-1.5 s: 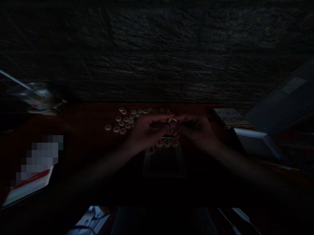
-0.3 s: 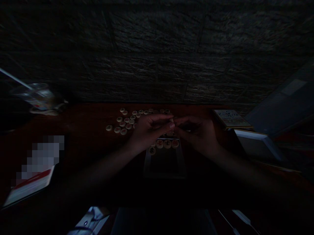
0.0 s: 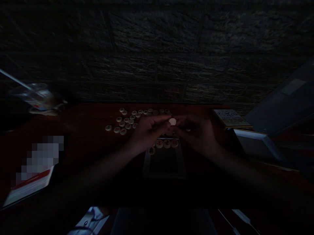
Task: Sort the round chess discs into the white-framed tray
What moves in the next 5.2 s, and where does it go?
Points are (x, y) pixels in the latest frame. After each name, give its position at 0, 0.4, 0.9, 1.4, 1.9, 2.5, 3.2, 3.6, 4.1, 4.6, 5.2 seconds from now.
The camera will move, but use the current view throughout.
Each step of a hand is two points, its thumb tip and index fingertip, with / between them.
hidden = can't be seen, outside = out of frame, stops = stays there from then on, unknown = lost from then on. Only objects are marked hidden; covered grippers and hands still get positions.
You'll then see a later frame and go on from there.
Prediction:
round wooden chess disc with dark character: (172, 121) (170, 121) (171, 123) (173, 123) (174, 123) (172, 122) (171, 122) (172, 122) (169, 129) (152, 150) hidden
left hand: (175, 123)/(176, 116) (171, 120)/(174, 114) (176, 127)/(176, 119) (174, 123)/(175, 117) (176, 131)/(178, 117) (175, 125)/(175, 116) (173, 121)/(174, 118) (172, 120)/(174, 115) (163, 115)/(167, 117) (161, 121)/(165, 126) (163, 122)/(165, 129)
right hand: (171, 129)/(172, 121) (173, 126)/(172, 122) (171, 125)/(171, 123) (173, 121)/(172, 125) (171, 127)/(173, 124) (173, 123)/(171, 123) (173, 127)/(170, 120) (173, 127)/(170, 119) (169, 135)/(166, 128) (157, 154)/(153, 152) (156, 154)/(151, 154)

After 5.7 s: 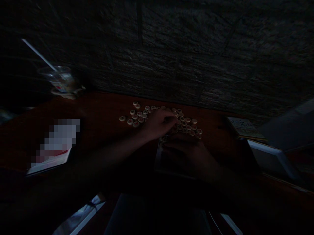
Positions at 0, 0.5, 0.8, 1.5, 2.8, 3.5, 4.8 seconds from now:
left hand: (176, 119)/(179, 124) (159, 84)/(166, 89) (152, 40)/(160, 54) (159, 100)/(159, 105) (158, 109)/(152, 114) (159, 109)/(159, 111) (157, 122)/(157, 121)
right hand: (168, 149)/(163, 147) (189, 123)/(184, 122) (188, 122)/(182, 122) (192, 121)/(186, 120) stops

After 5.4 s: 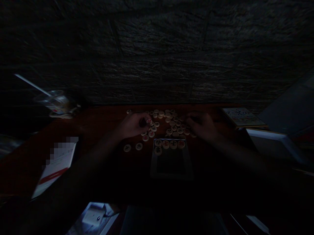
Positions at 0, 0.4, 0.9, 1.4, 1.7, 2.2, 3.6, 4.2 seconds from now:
round wooden chess disc with red character: hidden hidden hidden hidden hidden hidden (184, 119) (177, 122)
left hand: (148, 125)/(150, 123) (149, 126)/(151, 125) (152, 123)/(154, 124) (150, 124)/(152, 124) (149, 123)/(152, 123) (140, 113)/(145, 112) (152, 115)/(156, 114) (179, 126)/(180, 123)
right hand: (186, 118)/(181, 119) (185, 118)/(181, 120) (185, 118)/(181, 120) (184, 118)/(181, 120) (185, 118)/(181, 120) (185, 118)/(181, 120) (185, 116)/(184, 118) (177, 124)/(174, 117)

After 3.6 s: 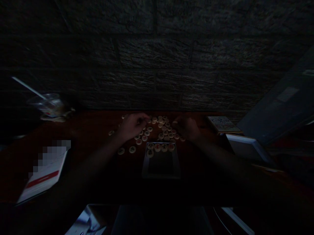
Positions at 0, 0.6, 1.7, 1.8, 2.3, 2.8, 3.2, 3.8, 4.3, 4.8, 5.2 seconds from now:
round wooden chess disc with red character: (174, 125) (167, 127) (168, 131) (167, 131) (166, 130) (169, 131) (165, 129) (168, 130) stops
left hand: (146, 120)/(149, 119) (169, 131)/(170, 128) (169, 137)/(172, 135) (169, 135)/(172, 134) (167, 130)/(169, 129) (170, 138)/(174, 131) (167, 131)/(169, 127) (168, 134)/(172, 129) (167, 131)/(168, 126) (167, 130)/(170, 130) (169, 135)/(172, 130)
right hand: (175, 123)/(174, 124) (167, 129)/(165, 123) (166, 132)/(169, 133) (166, 131)/(169, 133) (166, 132)/(168, 130) (165, 133)/(170, 132) (166, 132)/(166, 129) (166, 131)/(168, 130) (165, 131)/(165, 130) (164, 137)/(168, 132) (165, 131)/(168, 132)

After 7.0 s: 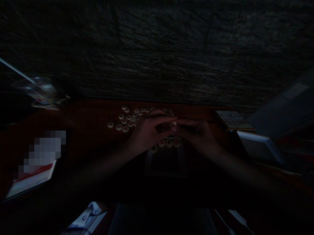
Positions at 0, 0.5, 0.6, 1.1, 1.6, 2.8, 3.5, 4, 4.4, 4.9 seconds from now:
round wooden chess disc with red character: (174, 124) (175, 121) (175, 122) (174, 124) (175, 123) (176, 121) (175, 122) (173, 123) (169, 135) (161, 151)
left hand: (174, 129)/(178, 119) (174, 127)/(178, 116) (174, 126)/(179, 118) (174, 124)/(179, 121) (175, 128)/(180, 118) (176, 129)/(178, 117) (177, 124)/(179, 122) (173, 120)/(177, 122) (167, 114)/(170, 120) (169, 121)/(170, 127)
right hand: (171, 130)/(168, 122) (174, 128)/(175, 121) (174, 127)/(176, 122) (173, 127)/(175, 125) (175, 128)/(175, 122) (176, 125)/(176, 117) (175, 130)/(170, 119) (175, 130)/(171, 120) (168, 141)/(170, 136) (165, 155)/(163, 155)

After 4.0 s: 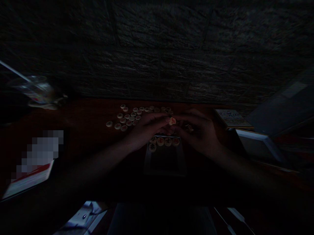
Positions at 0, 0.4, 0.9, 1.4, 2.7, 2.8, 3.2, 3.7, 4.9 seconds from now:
round wooden chess disc with red character: (172, 121) (168, 134) (160, 149) stops
left hand: (172, 119)/(176, 121) (165, 112)/(169, 118) (167, 119)/(168, 125) (167, 119)/(169, 126) (140, 103)/(146, 108) (139, 103)/(144, 107) (136, 103)/(141, 108) (135, 102)/(140, 106) (149, 133)/(152, 128)
right hand: (174, 129)/(170, 118) (167, 140)/(169, 134) (164, 154)/(162, 154) (164, 154)/(160, 154) (194, 110)/(190, 108) (194, 110)/(189, 109) (191, 117)/(186, 117) unknown

